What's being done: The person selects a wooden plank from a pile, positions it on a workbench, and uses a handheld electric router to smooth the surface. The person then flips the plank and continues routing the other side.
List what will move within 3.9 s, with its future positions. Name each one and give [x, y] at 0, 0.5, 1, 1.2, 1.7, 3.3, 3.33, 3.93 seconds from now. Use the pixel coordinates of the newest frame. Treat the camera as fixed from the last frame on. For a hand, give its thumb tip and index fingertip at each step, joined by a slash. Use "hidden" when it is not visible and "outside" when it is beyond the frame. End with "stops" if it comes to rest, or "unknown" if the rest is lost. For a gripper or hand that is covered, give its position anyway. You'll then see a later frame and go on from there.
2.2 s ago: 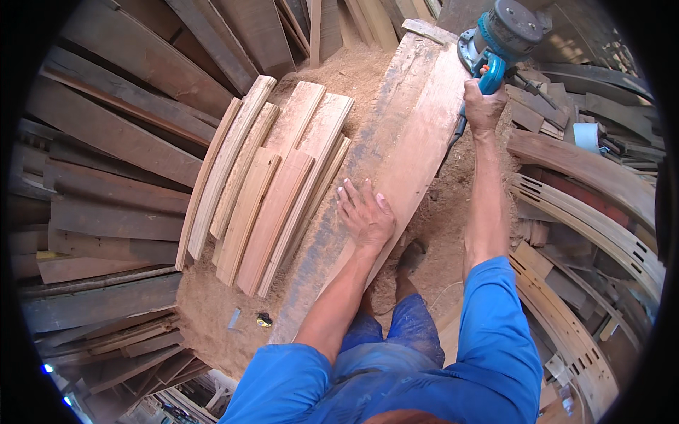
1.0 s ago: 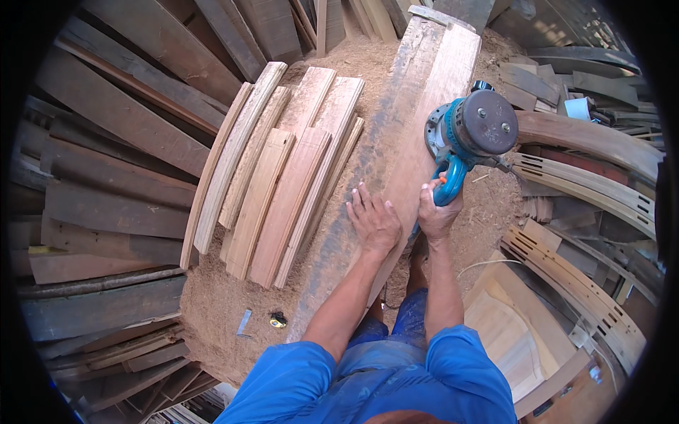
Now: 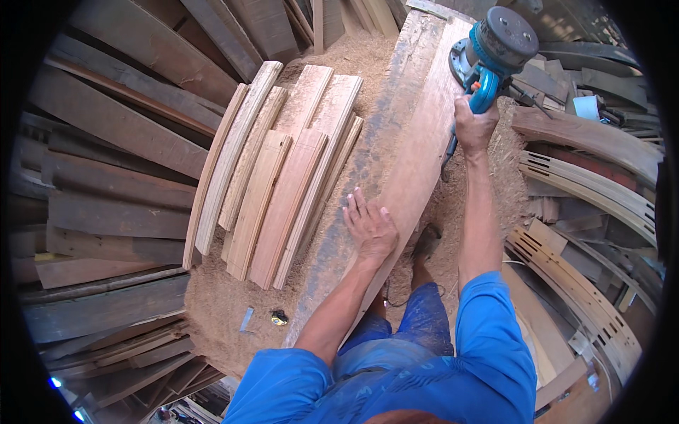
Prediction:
teal electric router: [492, 53] [496, 27] [439, 211] [431, 222] [449, 191] [428, 234] [423, 245] [422, 238]
left hand: [385, 211]/[370, 199] [382, 211]/[369, 201] [383, 204]/[372, 190] [372, 225]/[365, 211] [374, 230]/[366, 218] [366, 234]/[356, 220] [362, 243]/[352, 229] [355, 270]/[343, 258]
right hand: [462, 98]/[473, 85] [475, 62]/[484, 50] [397, 260]/[409, 249] [384, 269]/[399, 260] [408, 227]/[422, 218] [385, 285]/[396, 275] [379, 296]/[391, 287] [376, 280]/[388, 273]

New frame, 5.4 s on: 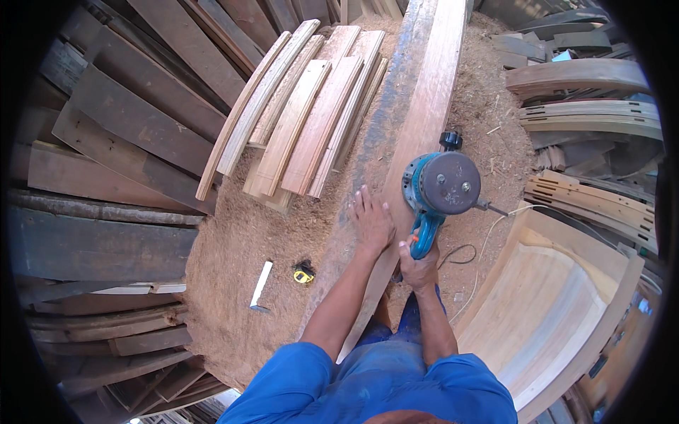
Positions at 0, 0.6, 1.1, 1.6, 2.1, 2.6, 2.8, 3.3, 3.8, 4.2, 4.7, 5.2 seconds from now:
teal electric router: [438, 189] [456, 138] [467, 60] [470, 50] [434, 212] [426, 212] [435, 193] [459, 118] [461, 90] [430, 210] [398, 278] [414, 248]
left hand: [388, 205]/[375, 193] [387, 214]/[375, 203] [385, 217]/[372, 205] [382, 216]/[371, 204] [377, 225]/[364, 213] [370, 254]/[357, 244] [371, 254]/[358, 245] [372, 254]/[359, 244] [369, 256]/[356, 245] [368, 250]/[357, 236] [353, 288]/[344, 275] [354, 291]/[345, 278]
right hand: [406, 239]/[416, 230] [418, 193]/[429, 182] [446, 102]/[454, 91] [450, 86]/[459, 78] [402, 264]/[410, 257] [387, 263]/[397, 255] [397, 245]/[408, 234] [431, 164]/[438, 153] [440, 124]/[449, 110] [400, 256]/[409, 248] [363, 317]/[371, 312] [377, 289]/[387, 281]

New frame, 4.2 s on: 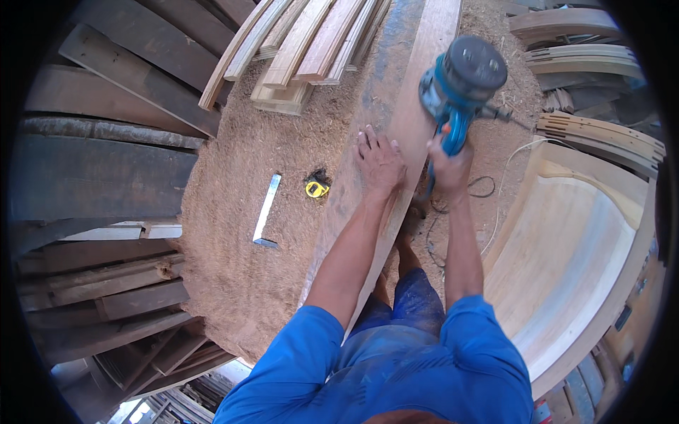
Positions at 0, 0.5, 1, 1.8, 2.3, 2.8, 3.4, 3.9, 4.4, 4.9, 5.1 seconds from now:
teal electric router: [462, 85] [435, 165] [451, 120] [474, 19] [453, 117] [416, 216] [441, 146] [465, 50] [436, 164] [392, 267] [396, 254]
left hand: [394, 147]/[380, 135] [377, 197]/[365, 183] [379, 200]/[367, 187] [376, 203]/[364, 191] [376, 195]/[366, 182] [363, 224]/[356, 209] [365, 227]/[356, 212] [361, 229]/[354, 213] [363, 219]/[354, 204] [350, 258]/[342, 246] [351, 258]/[344, 247]
right hand: [434, 140]/[443, 130] [394, 222]/[404, 213] [411, 179]/[423, 167] [448, 54]/[455, 43] [422, 174]/[427, 173] [378, 265]/[387, 258] [401, 200]/[413, 191] [440, 82]/[448, 68] [400, 222]/[408, 211] [356, 306]/[365, 301] [357, 296]/[368, 290]

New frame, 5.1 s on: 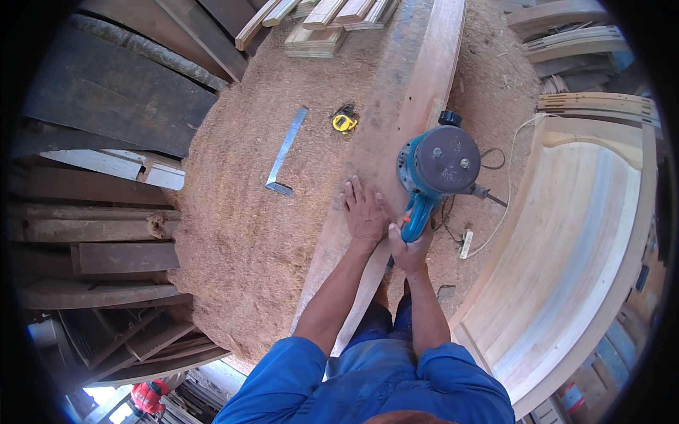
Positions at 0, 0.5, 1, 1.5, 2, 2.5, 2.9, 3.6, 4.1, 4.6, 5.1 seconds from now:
teal electric router: [436, 169] [452, 125] [464, 71] [471, 30] [440, 168] [420, 220] [433, 183] [458, 81] [422, 210] [395, 273] [415, 235]
left hand: [379, 195]/[370, 187] [381, 198]/[372, 188] [381, 202]/[369, 189] [377, 203]/[367, 190] [378, 193]/[369, 181] [363, 238]/[355, 223] [363, 239]/[355, 226] [360, 240]/[351, 225] [360, 231]/[354, 217] [350, 268]/[344, 255] [350, 272]/[345, 260]
right hand: [394, 226]/[407, 216] [412, 183]/[424, 174] [433, 118]/[441, 110] [451, 55]/[457, 47] [404, 228]/[414, 219] [377, 273]/[388, 267] [388, 241]/[400, 232] [429, 122]/[435, 113] [386, 264]/[393, 257] [356, 313]/[364, 310] [370, 284]/[382, 276]

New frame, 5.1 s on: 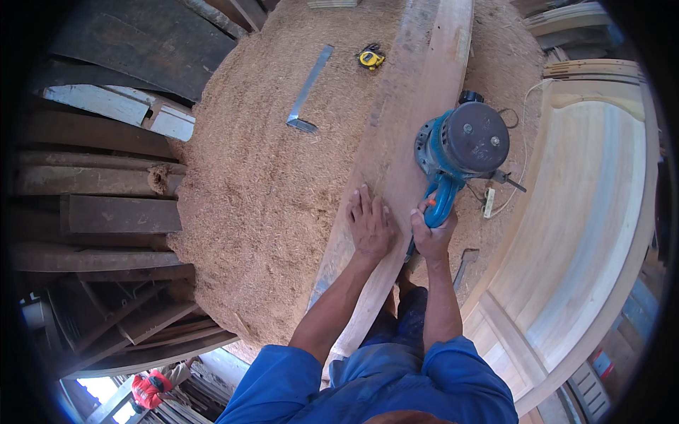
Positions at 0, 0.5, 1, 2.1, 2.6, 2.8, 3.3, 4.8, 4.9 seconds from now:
teal electric router: [460, 148] [467, 102] [472, 39] [419, 243] [441, 203] [445, 191] [464, 126] [420, 255] [422, 253]
left hand: [385, 209]/[378, 197] [384, 212]/[376, 199] [382, 211]/[374, 198] [357, 276]/[349, 265] [361, 279]/[353, 267] [360, 279]/[352, 266] [357, 282]/[350, 269] [350, 305]/[343, 293] [350, 305]/[343, 293]
right hand: [414, 212]/[428, 199] [431, 163]/[441, 155] [457, 55]/[462, 46] [377, 293]/[389, 284] [397, 255]/[407, 248] [403, 239]/[413, 234] [432, 165]/[441, 153] [378, 296]/[389, 290] [381, 292]/[391, 287]

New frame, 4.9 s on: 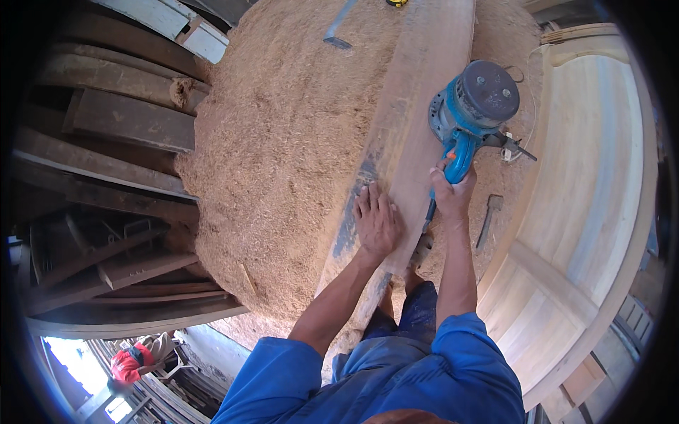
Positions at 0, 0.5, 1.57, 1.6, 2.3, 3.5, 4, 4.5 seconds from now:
teal electric router: [473, 105] [483, 26] [426, 235] [427, 232] [449, 189] [410, 274] [426, 246] [470, 122]
left hand: [393, 206]/[383, 192] [388, 205]/[381, 189] [368, 240]/[366, 222] [369, 241]/[368, 222] [370, 239]/[370, 219] stops
right hand: [435, 165]/[446, 155] [460, 58]/[468, 48] [382, 288]/[393, 281] [383, 285]/[394, 278] [404, 239]/[417, 228] [369, 317]/[380, 315] [379, 293]/[389, 288] [431, 173]/[441, 156]

